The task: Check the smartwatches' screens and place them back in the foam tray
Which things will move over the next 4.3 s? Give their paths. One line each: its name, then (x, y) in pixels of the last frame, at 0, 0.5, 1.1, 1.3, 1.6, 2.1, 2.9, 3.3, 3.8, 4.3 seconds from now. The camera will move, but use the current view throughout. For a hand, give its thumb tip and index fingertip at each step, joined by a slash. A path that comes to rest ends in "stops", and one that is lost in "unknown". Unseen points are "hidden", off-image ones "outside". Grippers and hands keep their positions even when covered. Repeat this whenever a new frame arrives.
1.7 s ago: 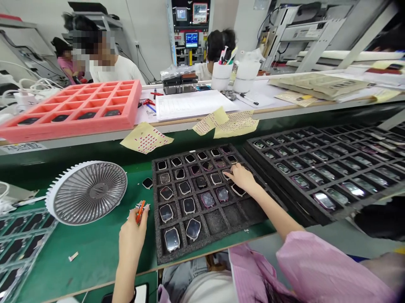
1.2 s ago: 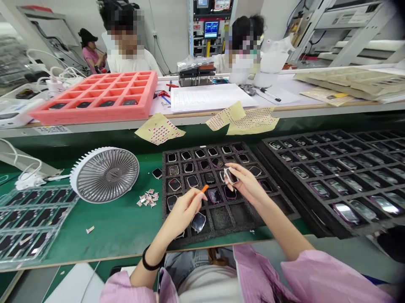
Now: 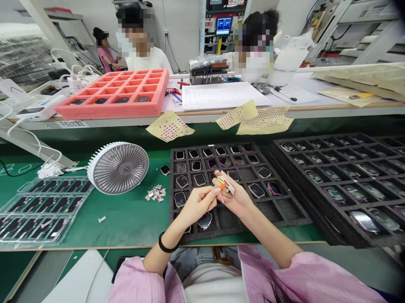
orange stick tool: (222, 187) (205, 186) (159, 194) (162, 193) (178, 191) (222, 190) (223, 191) (221, 190) (211, 182) (164, 189)
silver smartwatch: (227, 184) (222, 186) (248, 173) stops
silver smartwatch with yellow tab: (264, 173) (264, 173) (263, 171) (265, 170) (268, 166) (228, 189) (228, 189) (226, 190) (219, 193) (260, 161)
left hand: (220, 188)/(221, 203) (210, 186)/(207, 196) (162, 195)/(162, 198) (166, 193)/(165, 195) (183, 191)/(183, 194) (221, 192)/(223, 206) (222, 193)/(223, 208) (221, 192)/(222, 205) (219, 183)/(212, 194) (170, 188)/(167, 199)
right hand: (221, 172)/(216, 175) (221, 170)/(222, 172) (259, 166)/(262, 168) (258, 168)/(264, 170) (260, 164)/(264, 166) (223, 174)/(223, 180) (221, 175)/(215, 175) (217, 176)/(213, 176) (213, 179)/(212, 179) (259, 152)/(257, 156)

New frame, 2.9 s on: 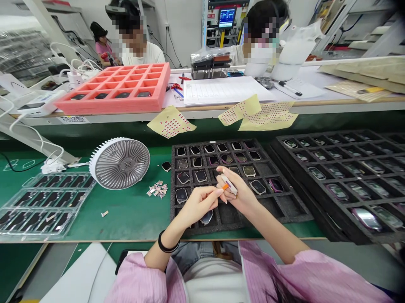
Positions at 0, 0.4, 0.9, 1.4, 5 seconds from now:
orange stick tool: (225, 187) (222, 186) (211, 178) (164, 186) (183, 172)
silver smartwatch with yellow tab: (229, 185) (227, 185) (219, 189) (261, 157) (266, 171)
left hand: (223, 189)/(224, 204) (223, 188)/(223, 201) (220, 179)/(213, 190) (171, 184)/(168, 194) (232, 197)/(234, 178)
right hand: (222, 171)/(216, 171) (219, 173)/(214, 172) (214, 175)/(213, 175) (260, 149)/(258, 152) unknown

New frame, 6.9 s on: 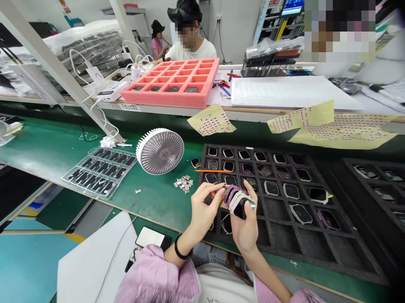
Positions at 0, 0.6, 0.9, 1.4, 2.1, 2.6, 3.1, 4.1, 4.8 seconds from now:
left hand: (223, 190)/(226, 185) (225, 197)/(233, 186) (206, 189)/(212, 180) (190, 183)/(194, 182) (204, 180)/(208, 172) (229, 188)/(231, 186) (232, 194)/(236, 191) (186, 193)/(184, 194) (190, 194)/(189, 193)
right hand: (244, 198)/(244, 182) (243, 202)/(254, 183) (238, 195)/(247, 177) (240, 191)/(244, 177) (241, 192)/(243, 177) (246, 203)/(260, 185) (244, 209)/(266, 188) (238, 192)/(242, 176) (238, 187)/(230, 177)

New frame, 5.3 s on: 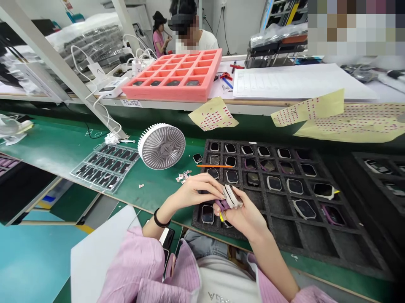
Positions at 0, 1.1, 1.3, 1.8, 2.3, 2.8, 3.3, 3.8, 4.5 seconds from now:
stack of purple and silver smartwatches: (228, 199) (212, 214) (217, 209) (221, 206) (222, 201) (218, 212) (224, 216) (255, 188) (256, 180)
left hand: (221, 199)/(224, 202) (193, 188)/(191, 187) (188, 184)/(188, 184) (190, 182)/(191, 182) (203, 186)/(208, 182) (221, 205)/(224, 209) (228, 215)/(227, 202) (257, 199)/(261, 176) (259, 189)/(265, 171)
right hand: (230, 185)/(221, 185) (211, 205)/(207, 190) (218, 200)/(213, 187) (223, 196)/(218, 184) (226, 189)/(212, 186) (221, 195)/(210, 205) (225, 201)/(218, 216) (250, 180)/(242, 169) (258, 181)/(247, 174)

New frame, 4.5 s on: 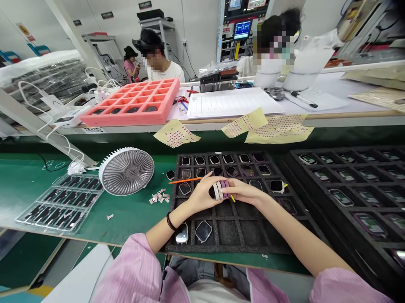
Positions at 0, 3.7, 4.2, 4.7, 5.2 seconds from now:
stack of purple and silver smartwatches: (220, 190) (221, 188) (218, 194) (218, 198) (220, 205)
left hand: (224, 198)/(226, 180) (183, 217)/(191, 202) (188, 205)/(191, 185) (218, 209)/(222, 186) (220, 214)/(225, 196)
right hand: (220, 192)/(213, 185) (217, 192)/(214, 185) (212, 198)/(209, 190) (215, 200)/(208, 195) (231, 198)/(226, 189)

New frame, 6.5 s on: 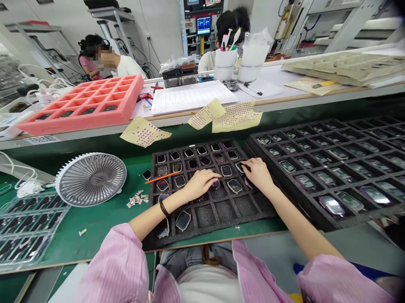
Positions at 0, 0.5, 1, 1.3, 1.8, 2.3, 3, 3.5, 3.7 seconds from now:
silver smartwatch: (235, 186) (237, 184) (255, 175) (258, 181) (192, 196) (178, 212) (161, 232) (161, 231) (171, 218)
purple smartwatch: (249, 183) (249, 183) (256, 179) (239, 185) (201, 198) (185, 213) (165, 231) (165, 228) (175, 218)
silver smartwatch: (183, 221) (183, 221) (183, 221) (183, 221) (183, 221) (186, 227) (170, 230) (169, 226) hidden
left hand: (218, 181)/(222, 179) (239, 189)/(235, 180) (257, 183)/(255, 170) (255, 188)/(256, 181) (199, 204)/(200, 189) (182, 233)/(195, 227) (161, 236)/(167, 226) (163, 236)/(167, 220) (171, 226)/(176, 208)
right hand: (243, 166)/(239, 165) (257, 180)/(254, 173) (283, 190)/(277, 185) (293, 197)/(285, 191) (267, 197)/(263, 193) (241, 203)/(236, 199) (237, 204)/(231, 200) (187, 219)/(182, 209) (167, 229)/(165, 206)

